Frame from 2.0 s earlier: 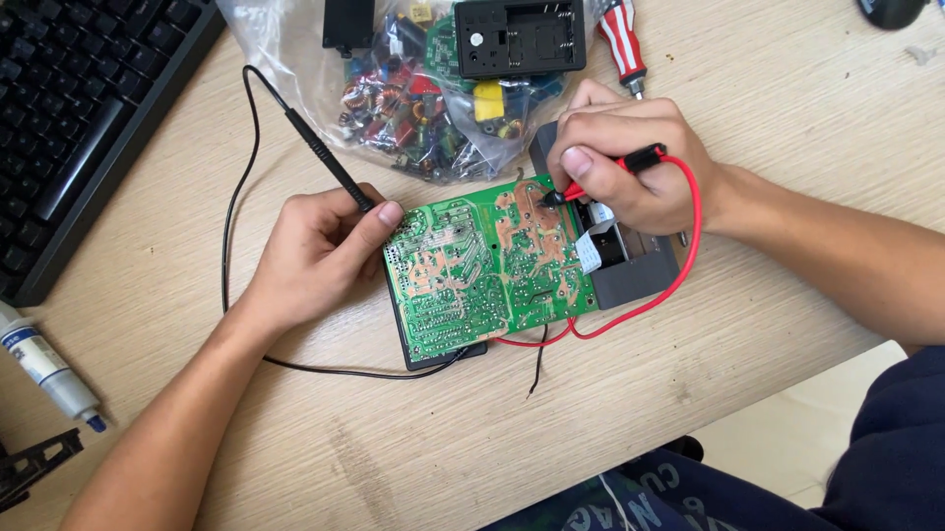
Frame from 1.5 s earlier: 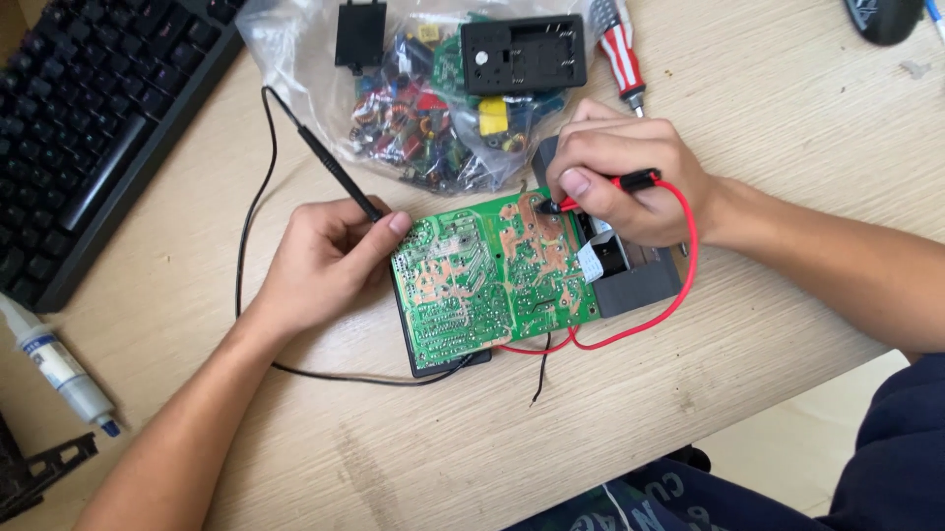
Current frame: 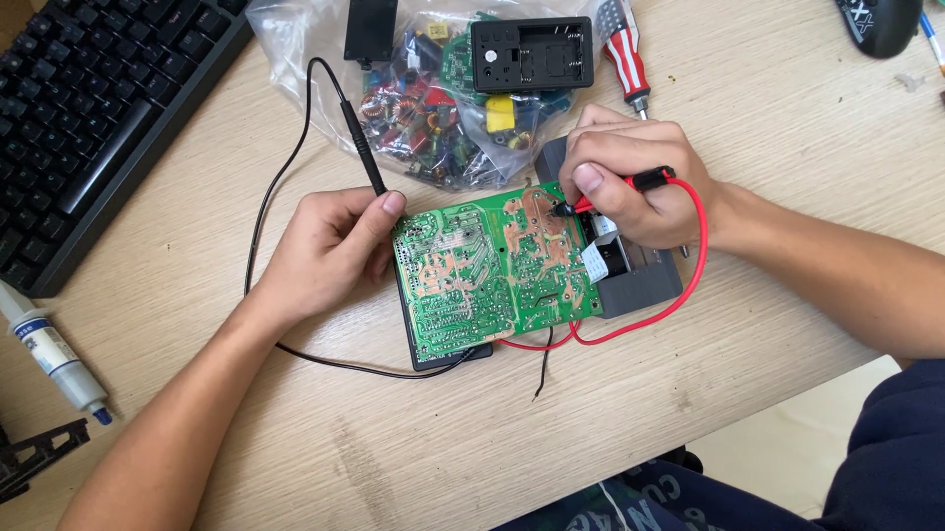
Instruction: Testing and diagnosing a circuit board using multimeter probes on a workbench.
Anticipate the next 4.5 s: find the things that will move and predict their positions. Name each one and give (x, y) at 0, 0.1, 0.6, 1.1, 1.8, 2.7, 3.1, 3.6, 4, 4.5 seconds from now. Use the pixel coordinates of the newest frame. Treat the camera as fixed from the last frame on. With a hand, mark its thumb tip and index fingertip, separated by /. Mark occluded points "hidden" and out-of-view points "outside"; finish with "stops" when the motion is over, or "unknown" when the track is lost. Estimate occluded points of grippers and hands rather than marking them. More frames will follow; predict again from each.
red multimeter probe: (614, 192) (614, 193) (612, 174) (611, 175) (612, 176) (595, 193) (592, 191) (592, 187) (594, 203) (594, 200)
left hand: (398, 200)/(390, 261) (398, 201)/(387, 262) (399, 199)/(378, 266) (415, 220)/(370, 253) (417, 221)/(369, 254) (416, 223)/(368, 255) (416, 223)/(367, 257) (416, 221)/(364, 254) (418, 221)/(372, 256) (418, 221)/(364, 256)
right hand: (578, 164)/(573, 202) (578, 166)/(573, 204) (578, 147)/(568, 178) (578, 146)/(572, 175) (580, 146)/(575, 174) (564, 176)/(558, 188) (560, 170)/(555, 185) (560, 164)/(555, 180) (564, 189)/(555, 199) (564, 193)/(553, 197)

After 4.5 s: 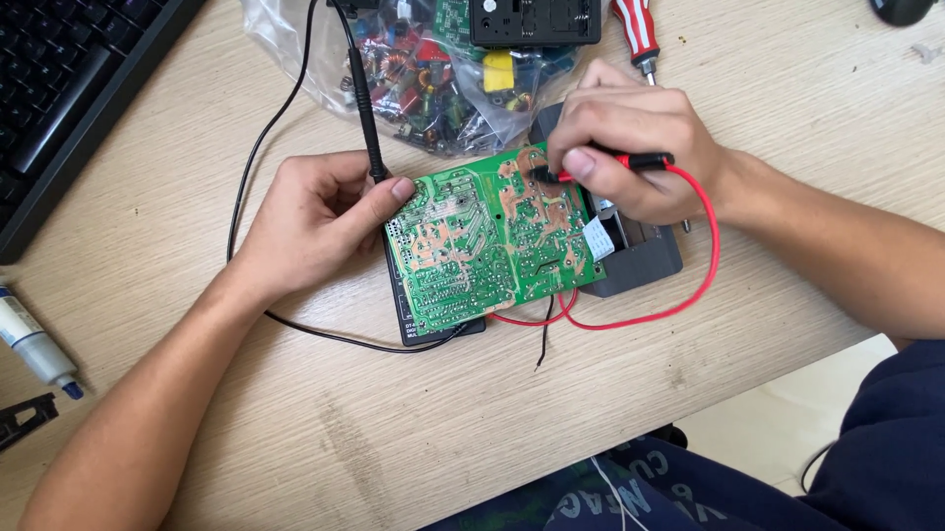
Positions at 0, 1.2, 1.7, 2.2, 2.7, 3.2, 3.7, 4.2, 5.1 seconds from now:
red multimeter probe: (601, 167) (591, 163) (592, 167) (593, 178) (592, 200) (587, 204) (571, 209) (562, 211) (578, 221)
left hand: (410, 188)/(352, 224) (409, 187)/(360, 223) (409, 187)/(363, 225) (409, 187)/(361, 226) (409, 185)/(360, 225) (412, 192)/(358, 225) (418, 205)/(350, 222) stops
right hand: (569, 158)/(556, 164) (557, 149)/(547, 157) (559, 151)/(549, 158) (559, 164)/(548, 171) (555, 195)/(547, 200) (544, 212)/(545, 213) (541, 228)/(523, 218) (537, 236)/(513, 221) (548, 234)/(537, 236)

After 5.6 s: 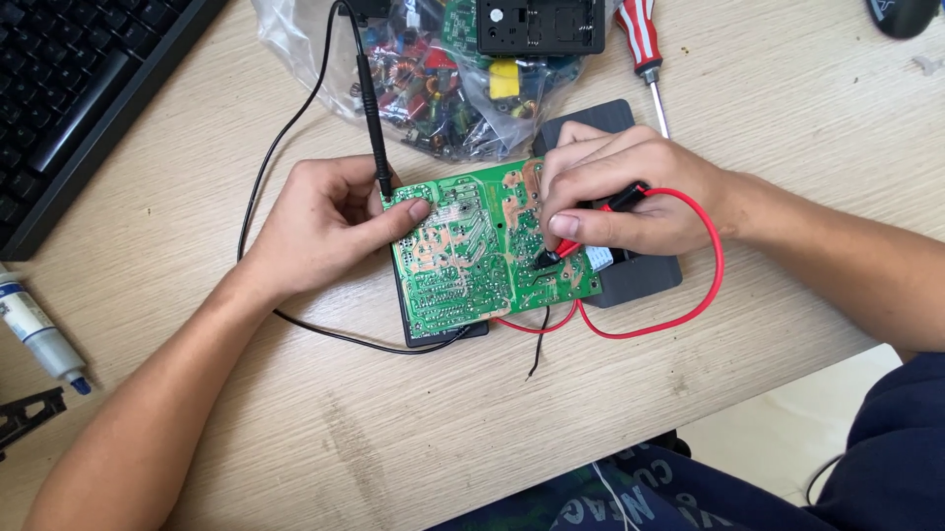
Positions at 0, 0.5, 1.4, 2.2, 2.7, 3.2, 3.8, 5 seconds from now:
red multimeter probe: (591, 226) (592, 223) (576, 230) (559, 227) (554, 222) (551, 218) (556, 217) (556, 205)
black multimeter probe: (374, 122) (375, 122) (375, 120) (375, 122) (375, 123) (377, 122) (378, 123) (414, 127)
right hand: (556, 233)/(551, 247) (554, 233)/(552, 245) (547, 252)/(535, 252) (542, 257)/(517, 245) (538, 252)/(513, 234) (534, 245)/(510, 228) (538, 238)/(513, 223) (541, 230)/(512, 216)

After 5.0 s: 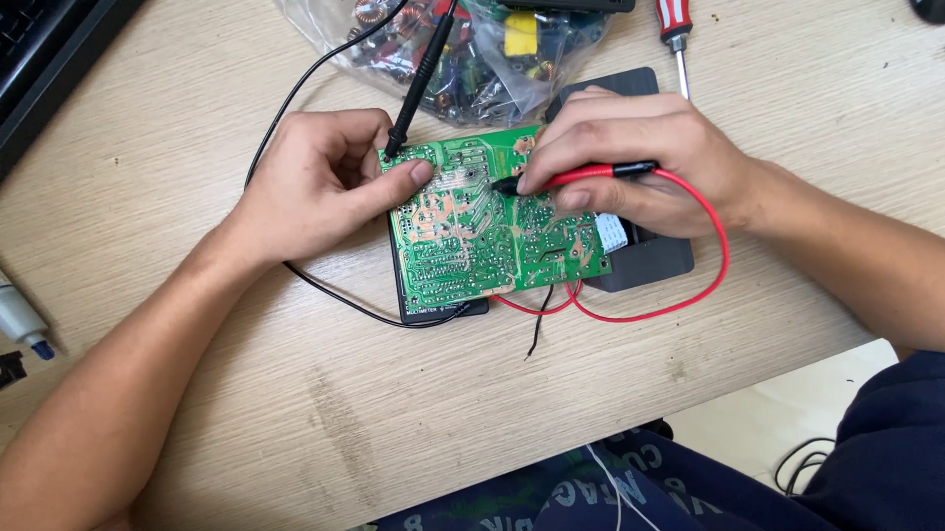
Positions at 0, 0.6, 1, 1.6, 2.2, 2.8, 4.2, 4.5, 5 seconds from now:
red multimeter probe: (576, 176) (564, 172) (565, 172) (567, 174) (569, 181) (574, 195) (580, 211) (586, 209) (597, 195)
left hand: (428, 169)/(353, 186) (431, 176)/(358, 195) (430, 175)/(355, 196) (401, 151)/(365, 199) (421, 158)/(354, 191) stops
right hand: (559, 202)/(525, 185) (547, 197)/(517, 176) (543, 192)/(506, 164) (545, 185)/(509, 164) (546, 194)/(510, 175) (552, 205)/(516, 201) (556, 221)/(519, 224) (562, 216)/(527, 223) (568, 195)/(536, 202)

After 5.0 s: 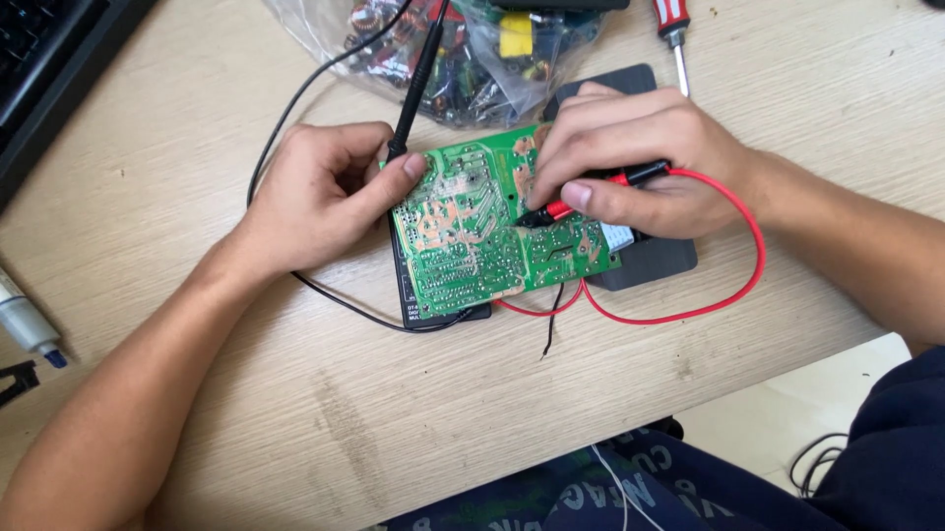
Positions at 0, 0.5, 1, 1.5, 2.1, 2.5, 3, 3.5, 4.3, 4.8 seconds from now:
right hand: (564, 196)/(533, 203) (566, 181)/(535, 194) (567, 194)/(542, 208) (570, 179)/(541, 193) (573, 182)/(540, 194) (573, 193)/(546, 208) (575, 206)/(546, 223) (574, 209)/(545, 226) (571, 175)/(543, 194) (574, 203)/(545, 218)

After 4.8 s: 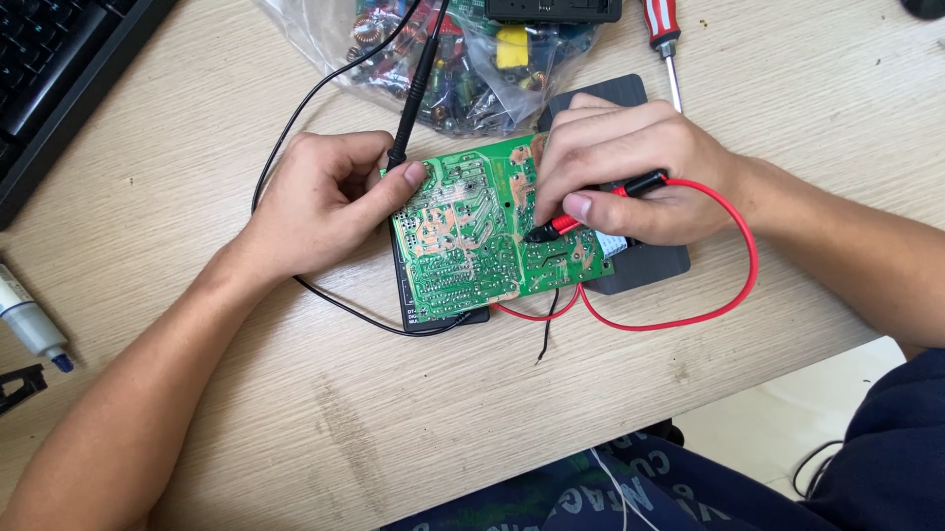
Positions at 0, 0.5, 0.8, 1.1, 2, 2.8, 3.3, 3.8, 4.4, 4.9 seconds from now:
red multimeter probe: (596, 208) (597, 216) (594, 222) (593, 222) (596, 219) (592, 236) (581, 230) (574, 232) (565, 233) (583, 227)
black multimeter probe: (416, 97) (417, 96) (414, 111) (410, 114) (409, 113) (408, 117) (410, 122) (412, 121) (418, 93) (403, 91)
right hand: (567, 206)/(540, 221) (568, 220)/(542, 235) (559, 224)/(541, 242) (558, 224)/(540, 241) (562, 217)/(539, 231) (553, 231)/(534, 234) (546, 222)/(524, 223) (537, 231)/(515, 226) (535, 239)/(510, 230) (553, 226)/(522, 228)

